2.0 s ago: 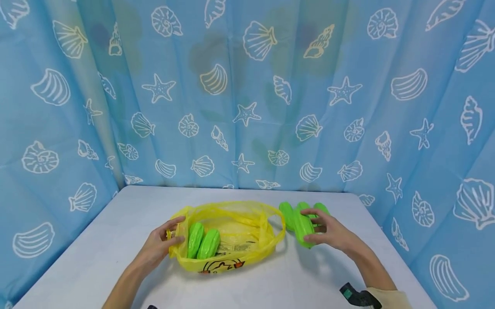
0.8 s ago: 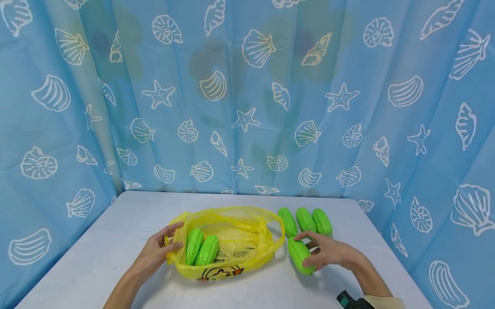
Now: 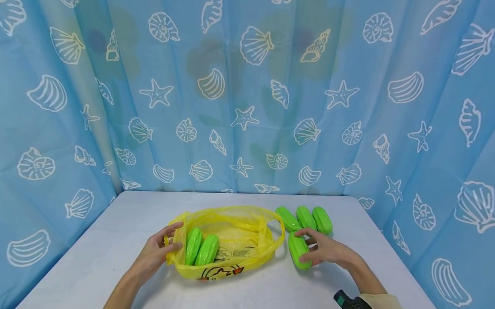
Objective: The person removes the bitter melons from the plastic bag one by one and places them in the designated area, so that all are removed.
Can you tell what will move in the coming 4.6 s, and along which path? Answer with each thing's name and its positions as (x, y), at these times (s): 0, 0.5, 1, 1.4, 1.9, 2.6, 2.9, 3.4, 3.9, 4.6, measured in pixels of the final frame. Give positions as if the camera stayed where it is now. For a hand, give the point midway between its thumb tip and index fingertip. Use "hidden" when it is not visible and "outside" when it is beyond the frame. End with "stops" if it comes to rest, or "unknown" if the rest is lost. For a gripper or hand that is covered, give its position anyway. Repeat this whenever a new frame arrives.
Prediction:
right hand: (298, 243) (299, 242) (299, 241) (300, 238) (301, 235) (303, 227) (299, 225) (291, 222) (282, 221) (281, 222)

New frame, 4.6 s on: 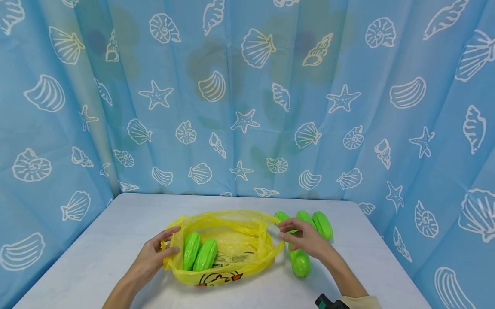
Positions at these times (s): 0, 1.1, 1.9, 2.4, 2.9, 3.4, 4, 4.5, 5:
right hand: (281, 227) (269, 226) (251, 229) (240, 232) (235, 235) (227, 234) (218, 237) (213, 241) (211, 243)

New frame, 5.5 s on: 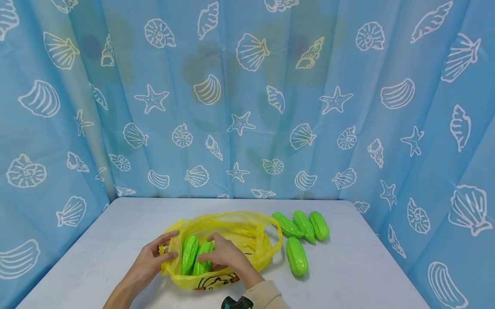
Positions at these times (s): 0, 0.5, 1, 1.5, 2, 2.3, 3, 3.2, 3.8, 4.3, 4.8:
green bitter melon: (203, 258) (204, 258) (206, 259) (209, 257) (217, 253) (225, 248) (236, 248) (239, 249) (250, 249) (260, 249) (270, 250)
right hand: (208, 246) (209, 245) (210, 246) (214, 243) (221, 238) (229, 231) (240, 230) (243, 230) (253, 230) (262, 230) (272, 231)

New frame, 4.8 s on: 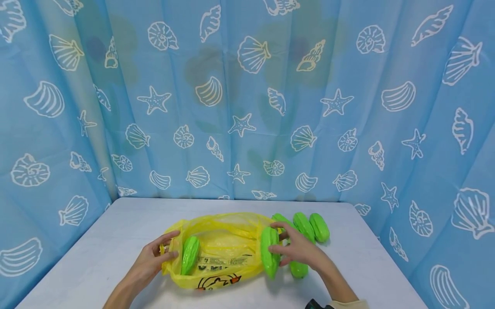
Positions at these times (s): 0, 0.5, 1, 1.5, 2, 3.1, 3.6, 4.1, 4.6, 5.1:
green bitter melon: (270, 251) (279, 249) (285, 252) (293, 253) (304, 252) (317, 257) (320, 262) (318, 261) stops
right hand: (272, 232) (280, 230) (285, 232) (293, 232) (304, 232) (315, 239) stops

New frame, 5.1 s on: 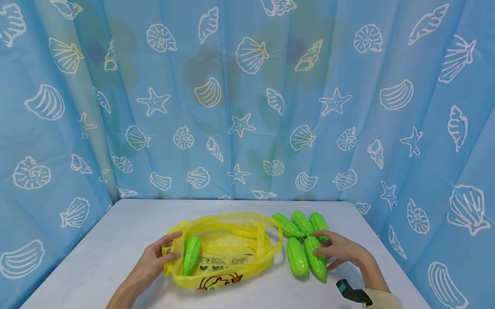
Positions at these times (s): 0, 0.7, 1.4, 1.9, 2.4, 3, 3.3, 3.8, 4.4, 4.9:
right hand: (315, 240) (316, 232) (313, 229) (305, 231) (296, 235) (287, 241) (285, 242) (279, 247) (274, 251) (269, 256)

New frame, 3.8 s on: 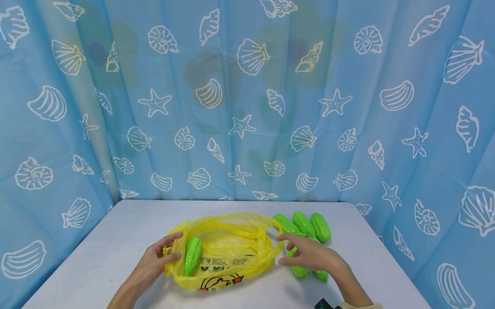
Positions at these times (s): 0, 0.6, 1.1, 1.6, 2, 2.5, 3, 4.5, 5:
right hand: (280, 248) (275, 252) (270, 256) (259, 258) (246, 250) (233, 241) (229, 240) (207, 239) (203, 239)

